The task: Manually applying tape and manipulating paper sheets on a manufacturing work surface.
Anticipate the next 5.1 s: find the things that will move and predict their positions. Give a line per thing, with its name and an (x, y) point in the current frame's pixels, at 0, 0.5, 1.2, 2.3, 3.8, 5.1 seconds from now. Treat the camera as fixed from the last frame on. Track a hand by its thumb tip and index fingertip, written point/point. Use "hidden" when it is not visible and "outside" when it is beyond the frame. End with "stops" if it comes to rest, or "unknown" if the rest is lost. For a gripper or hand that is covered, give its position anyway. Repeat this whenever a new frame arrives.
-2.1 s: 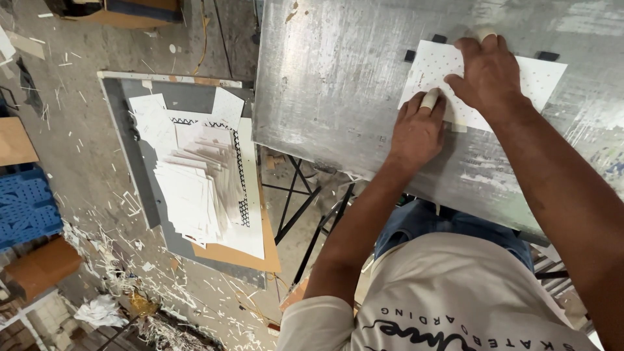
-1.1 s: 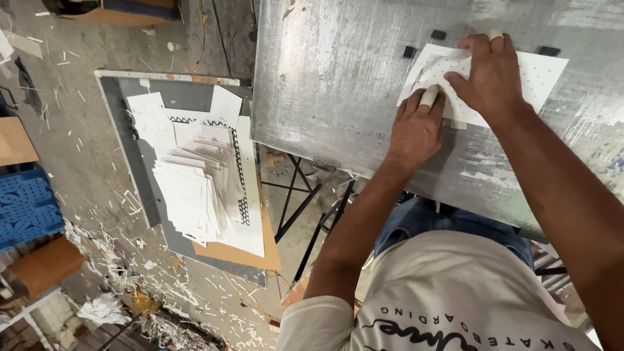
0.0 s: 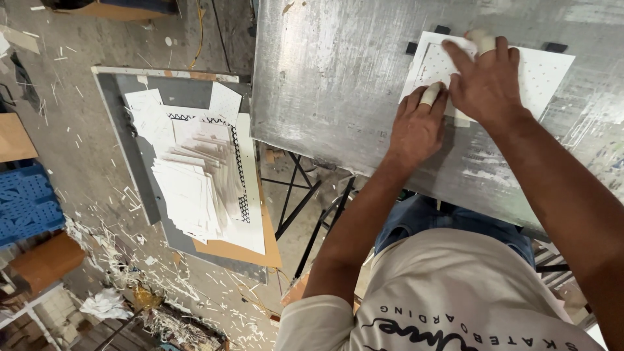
left hand: (441, 118)/(445, 89) (441, 120)/(442, 92) (435, 120)/(439, 97) (404, 85)/(406, 67) (401, 87)/(409, 66) (419, 102)/(424, 79)
right hand: (457, 77)/(455, 48) (443, 83)/(423, 66) (436, 89)/(417, 66) (423, 87)/(425, 70) (426, 86)/(425, 68) (429, 85)/(427, 68)

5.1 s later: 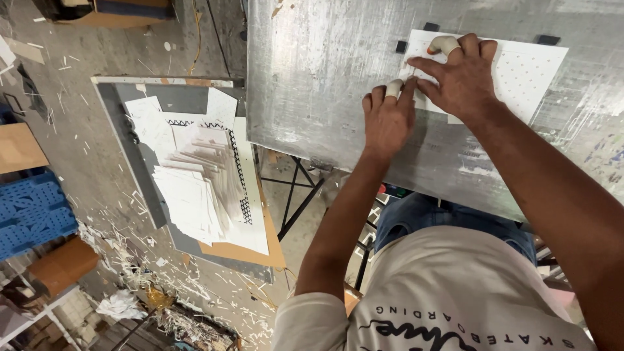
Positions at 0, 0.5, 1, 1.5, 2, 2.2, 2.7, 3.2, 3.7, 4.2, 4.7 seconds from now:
left hand: (409, 103)/(412, 79) (406, 106)/(411, 81) (406, 106)/(409, 81) (404, 107)/(408, 81) (406, 106)/(410, 80) (406, 103)/(407, 81) (391, 79)/(396, 63) (393, 82)/(399, 65) (395, 83)/(400, 65) (394, 82)/(399, 65) (395, 77)/(394, 62)
right hand: (418, 85)/(416, 68) (444, 65)/(447, 39) (443, 63)/(447, 38) (443, 65)/(448, 37) (428, 75)/(417, 66) stops

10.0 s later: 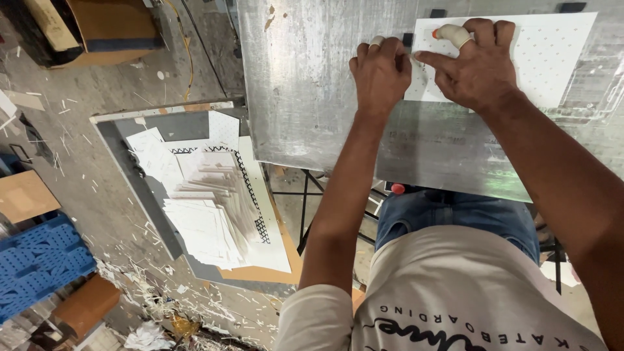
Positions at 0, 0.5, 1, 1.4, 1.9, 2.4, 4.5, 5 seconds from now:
right hand: (443, 67)/(427, 63) (444, 66)/(428, 62) (452, 81)/(446, 61) (463, 91)/(458, 73) (489, 77)/(511, 32) (477, 69)/(505, 22) unknown

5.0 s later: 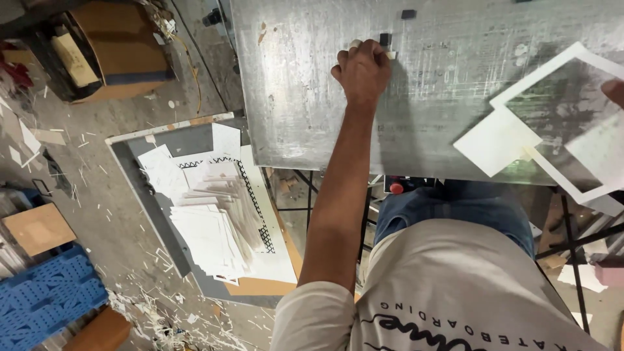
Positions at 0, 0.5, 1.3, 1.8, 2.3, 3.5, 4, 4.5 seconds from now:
left hand: (379, 58)/(379, 56) (382, 58)/(379, 57) (379, 57)/(373, 53) (380, 63)/(381, 54) (381, 60)/(381, 49) (382, 61)/(382, 53) (384, 62)/(380, 47) (393, 79)/(388, 58)

